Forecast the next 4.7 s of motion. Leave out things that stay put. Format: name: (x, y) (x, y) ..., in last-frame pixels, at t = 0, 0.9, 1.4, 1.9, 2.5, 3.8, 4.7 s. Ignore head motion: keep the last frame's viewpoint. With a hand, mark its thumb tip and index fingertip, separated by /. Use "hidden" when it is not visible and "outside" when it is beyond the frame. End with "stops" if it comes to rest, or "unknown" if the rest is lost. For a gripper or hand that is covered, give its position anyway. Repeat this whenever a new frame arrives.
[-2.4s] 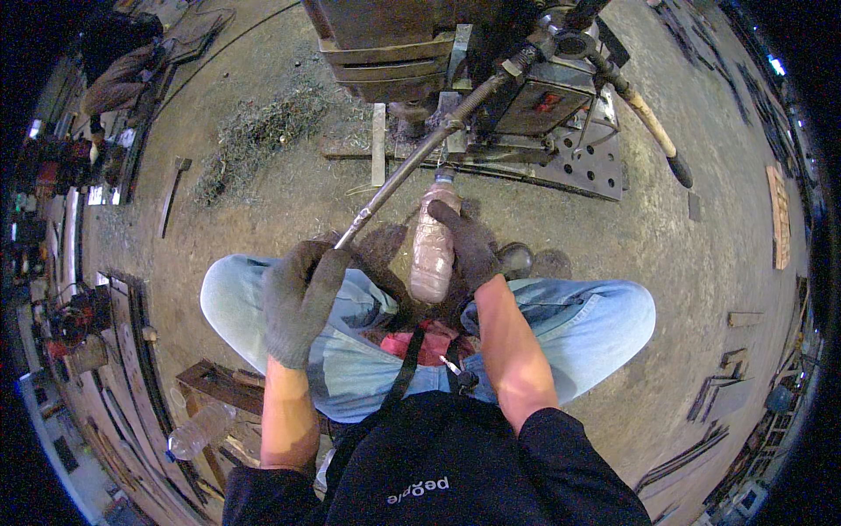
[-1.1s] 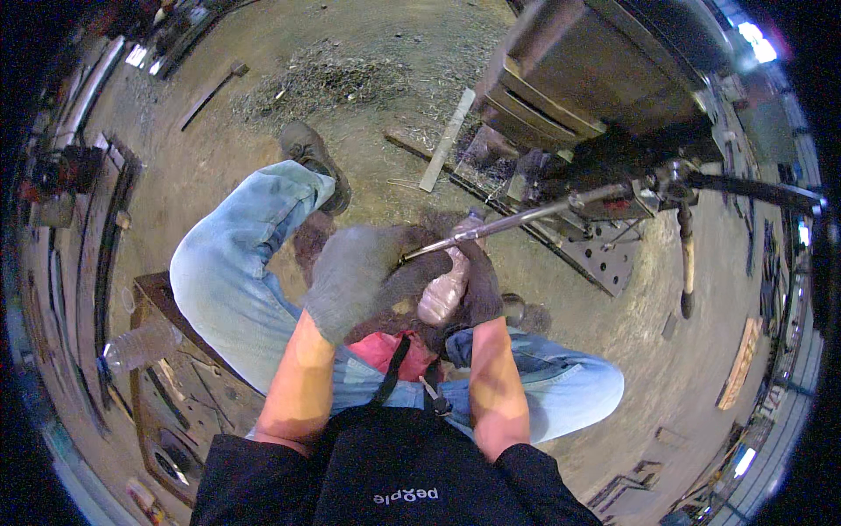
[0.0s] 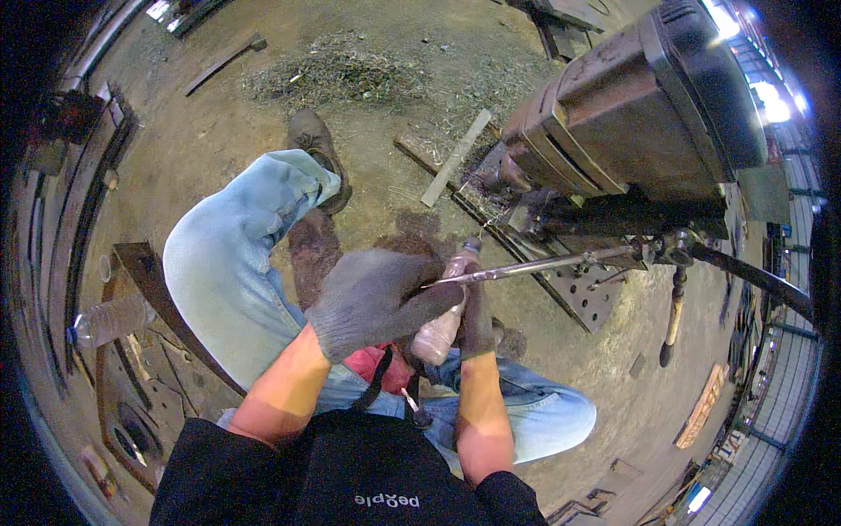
plastic squeeze bottle of pinkish coolant: (447, 305) (450, 303) (450, 305) (454, 286) (446, 305) stops

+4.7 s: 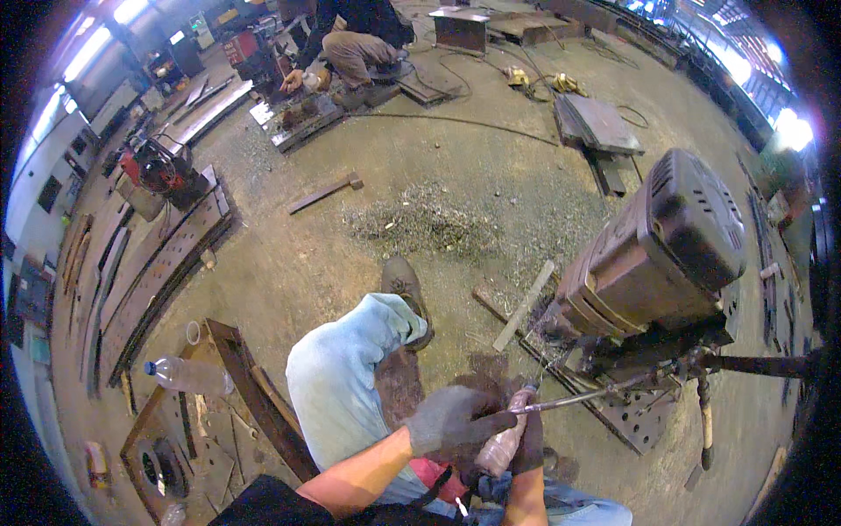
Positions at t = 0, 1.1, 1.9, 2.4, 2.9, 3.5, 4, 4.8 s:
left hand: (514, 418)/(497, 411) (507, 420)/(499, 404) (507, 421)/(483, 417) stops

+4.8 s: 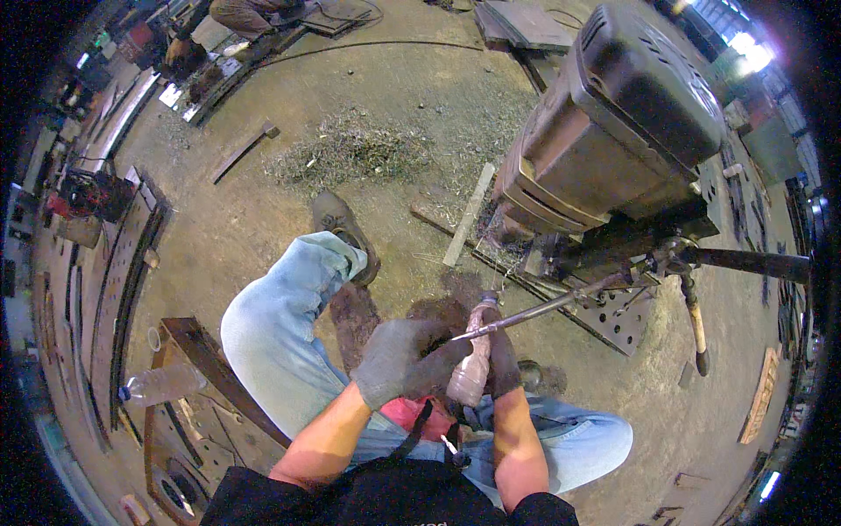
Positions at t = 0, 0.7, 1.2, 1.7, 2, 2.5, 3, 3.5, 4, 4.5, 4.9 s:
left hand: (466, 348)/(442, 346) (464, 348)/(438, 342) (453, 348)/(432, 338) (448, 344)/(431, 348) (449, 343)/(429, 349) (456, 344)/(436, 346) (450, 345)/(428, 345) (454, 349)/(435, 340) (462, 345)/(446, 333) (455, 353)/(435, 338) (456, 353)/(435, 339)

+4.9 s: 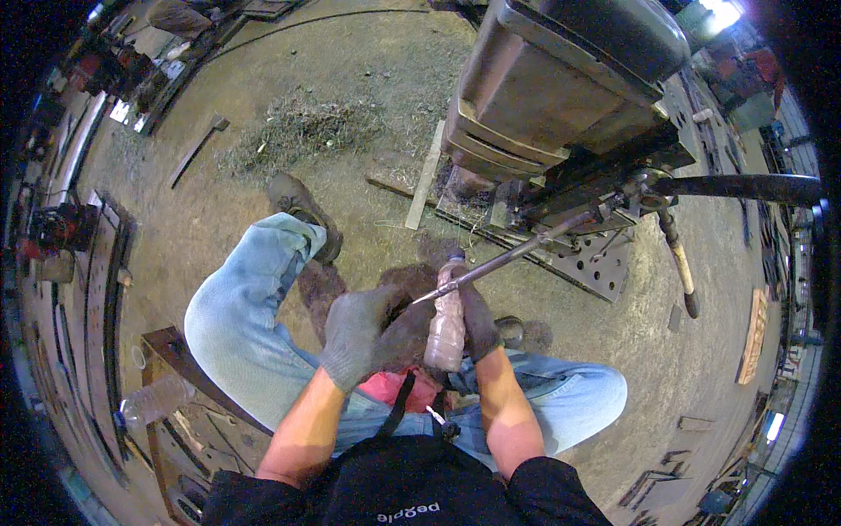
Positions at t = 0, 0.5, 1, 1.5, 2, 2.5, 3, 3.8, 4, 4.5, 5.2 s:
plastic squeeze bottle of pinkish coolant: (447, 314) (450, 315) (444, 316) (444, 311) (442, 298) (440, 312) (449, 318) (463, 314) stops
metal drill feed lever: (523, 249) (524, 250) (514, 240) (491, 218) (490, 218) (514, 228) (521, 249) stops
left hand: (424, 318)/(401, 307) (424, 316)/(402, 307) (418, 304)/(396, 303) (401, 290)/(388, 299) (403, 290)/(389, 301) (421, 299)/(395, 301) (430, 309)/(406, 305) (442, 310)/(409, 317) stops
right hand: (460, 273)/(446, 283) (463, 269)/(447, 279) (450, 275)/(448, 273) (449, 270)/(442, 276) (452, 266)/(442, 264) (446, 285)/(437, 289) (453, 281)/(440, 282) (464, 281)/(448, 281) (465, 277)/(449, 280) (465, 279)/(453, 273) (463, 277)/(447, 280)

